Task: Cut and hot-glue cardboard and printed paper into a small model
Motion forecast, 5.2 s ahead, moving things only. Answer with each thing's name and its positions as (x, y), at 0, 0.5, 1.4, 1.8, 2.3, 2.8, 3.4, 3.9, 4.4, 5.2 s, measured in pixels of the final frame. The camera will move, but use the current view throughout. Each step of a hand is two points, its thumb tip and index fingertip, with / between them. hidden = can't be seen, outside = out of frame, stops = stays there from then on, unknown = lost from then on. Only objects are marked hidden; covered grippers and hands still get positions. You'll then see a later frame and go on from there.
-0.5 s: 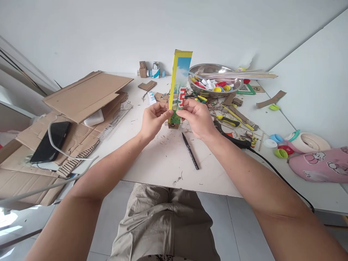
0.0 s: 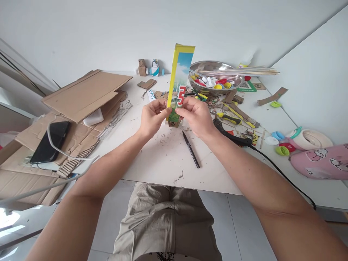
printed cardboard strip with yellow edge: (180, 80) (163, 77) (188, 83) (179, 82) (178, 83) (179, 88) (172, 101) (179, 131) (175, 127) (176, 133)
left hand: (176, 108)/(166, 108) (160, 102)/(156, 101) (177, 107)/(166, 105) (180, 109)/(168, 108) (177, 108)/(167, 109) (175, 109)/(163, 110) (177, 95)/(177, 110) (185, 116)/(173, 110) (186, 110)/(178, 122) (189, 116)/(176, 140)
right hand: (168, 108)/(171, 110) (173, 102)/(174, 103) (171, 111)/(172, 109) (171, 110)/(175, 111) (170, 109)/(177, 113) (169, 110)/(179, 115) (176, 107)/(175, 110) (174, 109)/(170, 110) (172, 105)/(182, 115) (173, 114)/(175, 127)

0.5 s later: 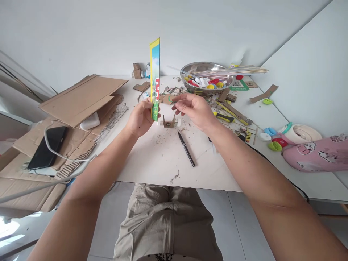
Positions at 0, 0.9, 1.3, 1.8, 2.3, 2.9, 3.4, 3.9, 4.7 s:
printed cardboard strip with yellow edge: (156, 80) (180, 85) (171, 85) (170, 85) (172, 90) (166, 103) (173, 132) (169, 128) (170, 134)
left hand: (155, 105)/(151, 103) (170, 109)/(160, 107) (173, 110)/(162, 110) (170, 110)/(161, 110) (169, 110)/(158, 112) (169, 97)/(171, 111) (177, 116)/(167, 111) (177, 111)/(173, 122) (180, 117)/(171, 140)
right hand: (166, 104)/(168, 105) (165, 112)/(166, 110) (165, 112)/(169, 112) (164, 111)/(172, 114) (163, 111)/(173, 116) (169, 108)/(169, 112) (168, 110)/(164, 111) (164, 107)/(175, 116) (166, 115)/(169, 128)

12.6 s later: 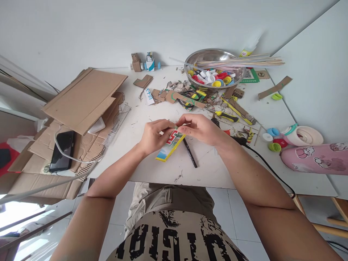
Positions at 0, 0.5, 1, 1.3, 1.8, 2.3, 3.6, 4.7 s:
printed cardboard strip with yellow edge: (171, 144) (167, 145) (178, 152) (171, 145) (174, 140) (176, 139) (180, 140) (181, 135)
left hand: (176, 127)/(176, 133) (183, 129)/(174, 132) (177, 127)/(177, 132) (173, 128)/(177, 134) (188, 132)/(178, 129) (190, 132)/(177, 135) (191, 137)/(181, 144) (191, 139)/(182, 138)
right hand: (173, 132)/(176, 129) (175, 130)/(177, 128) (175, 132)/(177, 128) (172, 136)/(179, 130) (171, 122)/(180, 126) (173, 127)/(194, 131) (179, 132)/(198, 135) (184, 132)/(194, 136)

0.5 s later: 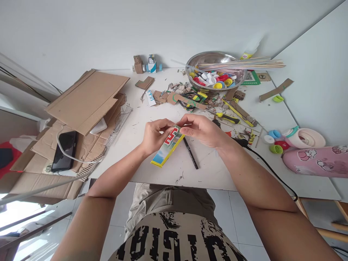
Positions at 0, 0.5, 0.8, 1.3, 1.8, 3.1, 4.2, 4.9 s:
printed cardboard strip with yellow edge: (168, 146) (179, 153) (172, 146) (175, 141) (177, 140) (181, 141) (182, 136) (184, 139)
left hand: (184, 130)/(175, 133) (179, 128)/(178, 133) (174, 129)/(178, 135) (189, 133)/(179, 130) (191, 134)/(178, 136) (192, 139)/(182, 146) (192, 141)/(183, 140) (187, 143)/(179, 144)
right hand: (177, 131)/(178, 130) (176, 133)/(178, 129) (173, 137)/(180, 131) (172, 124)/(181, 127) (174, 128)/(195, 133) (180, 133)/(199, 137) (185, 133)/(195, 138) (180, 144)/(199, 142)

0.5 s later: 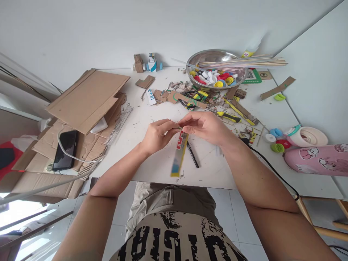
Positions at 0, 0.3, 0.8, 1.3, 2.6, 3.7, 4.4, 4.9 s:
printed cardboard strip with yellow edge: (179, 152) (173, 145) (176, 140) (178, 139) (182, 140) (183, 135) (184, 138) (183, 140)
left hand: (179, 127)/(179, 132) (174, 128)/(179, 134) (190, 132)/(180, 129) (192, 132)/(178, 135) (193, 137)/(182, 145) (193, 139)/(184, 139) (188, 142)/(180, 143) (184, 141)/(177, 145)
right hand: (177, 132)/(178, 128) (174, 136)/(181, 130) (173, 123)/(182, 126) (175, 127)/(195, 132) (181, 132)/(199, 136) (186, 132)/(196, 137) (181, 143)/(199, 141) (180, 143)/(200, 141)

